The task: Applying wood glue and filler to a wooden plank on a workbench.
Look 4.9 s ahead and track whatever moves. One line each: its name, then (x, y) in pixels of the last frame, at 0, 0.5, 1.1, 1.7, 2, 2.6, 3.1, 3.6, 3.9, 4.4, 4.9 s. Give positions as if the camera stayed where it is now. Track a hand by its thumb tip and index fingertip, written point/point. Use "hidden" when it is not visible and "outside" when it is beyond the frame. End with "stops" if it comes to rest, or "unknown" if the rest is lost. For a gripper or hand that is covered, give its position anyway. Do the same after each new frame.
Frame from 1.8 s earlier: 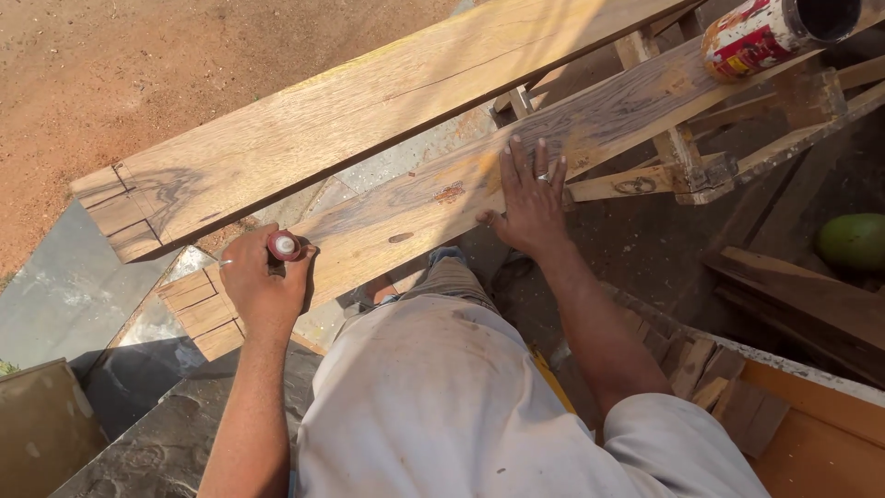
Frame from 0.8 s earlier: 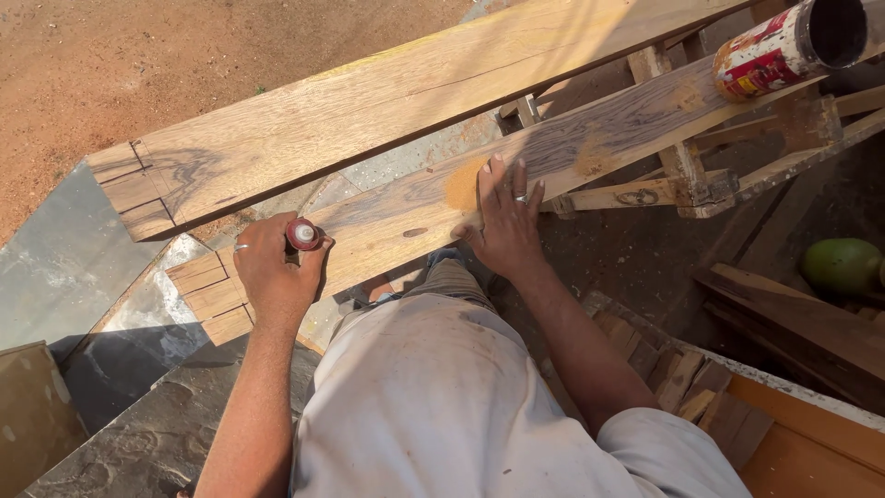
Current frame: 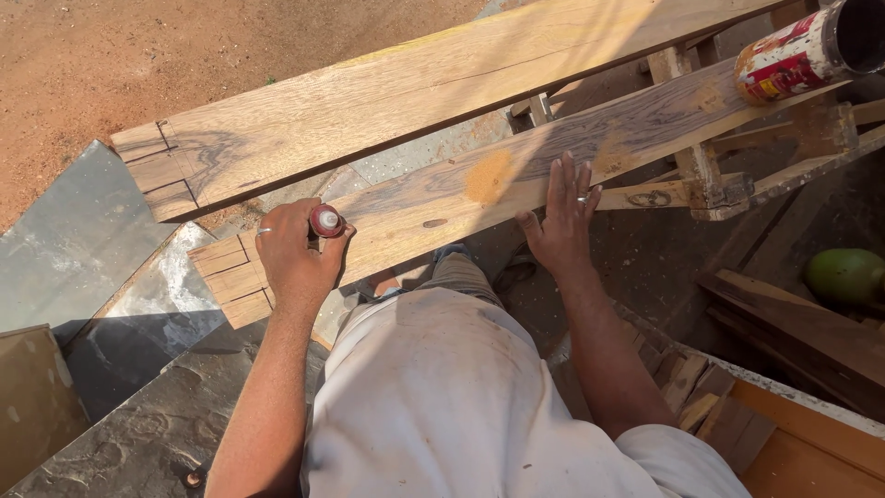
right hand: (515, 218)/(554, 165) (572, 212)/(617, 177) (579, 187)/(625, 150) (481, 221)/(512, 165) (458, 232)/(483, 168) (453, 252)/(483, 198) (448, 233)/(467, 172) (441, 269)/(464, 208) (444, 242)/(472, 176) (432, 269)/(447, 199) (424, 286)/(435, 221)

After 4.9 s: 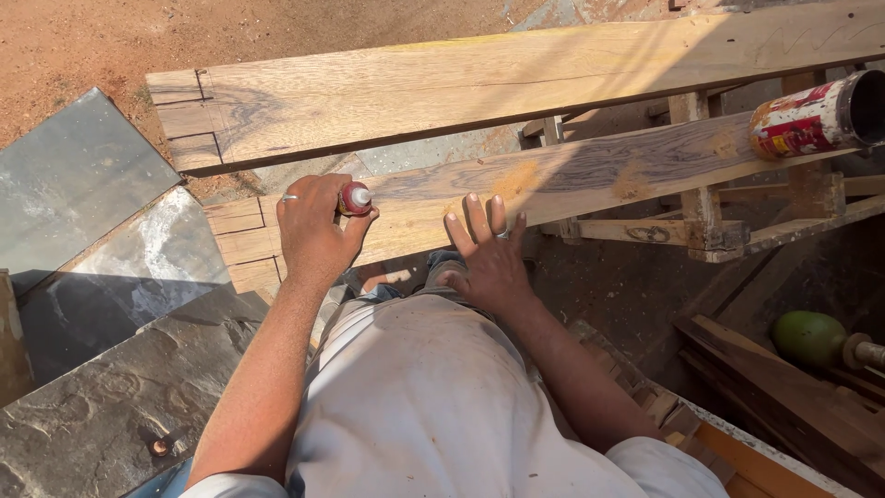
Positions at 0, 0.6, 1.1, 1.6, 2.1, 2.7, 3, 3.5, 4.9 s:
small red and yellow glue bottle with white nozzle: (355, 199) (354, 200) (418, 237) (483, 244) (534, 218) (529, 204) (534, 202) (525, 211) (502, 223)
left hand: (377, 214)/(352, 188) (377, 214)/(353, 188) (437, 261)/(422, 221) (466, 286)/(451, 215) (360, 201)/(341, 208) (364, 204)/(344, 210) (364, 204)/(342, 212) (367, 205)/(347, 210) (367, 206)/(352, 210)
right hand: (435, 278)/(453, 217) (424, 269)/(447, 206) (478, 251)/(477, 222) (505, 252)/(483, 243) (544, 229)/(531, 207) (545, 209)/(533, 194) (545, 209)/(533, 192) (536, 214)/(531, 199) (495, 231)/(509, 216)

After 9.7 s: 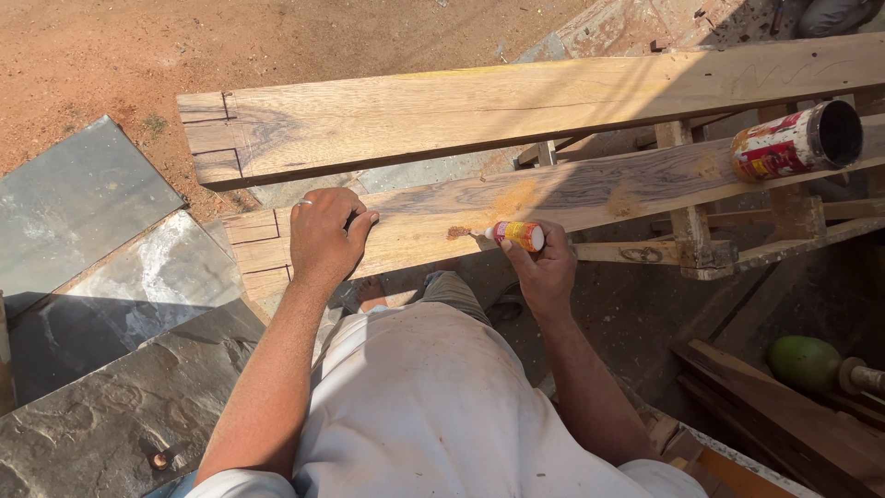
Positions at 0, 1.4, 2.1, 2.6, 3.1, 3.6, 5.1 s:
small red and yellow glue bottle with white nozzle: (516, 235) (366, 268) (348, 279) (343, 280) (346, 282) (350, 283) (305, 275)
left hand: (375, 216)/(361, 219) (391, 291)/(372, 252) (374, 298)/(350, 262) (369, 299)/(345, 263) (370, 299)/(347, 265) (373, 301)/(350, 266) (332, 288)/(299, 257)
right hand: (507, 241)/(523, 227) (470, 273)/(515, 225) (460, 275)/(498, 227) (453, 274)/(485, 223) (445, 277)/(469, 223) (418, 300)/(432, 242) (453, 286)/(465, 236)

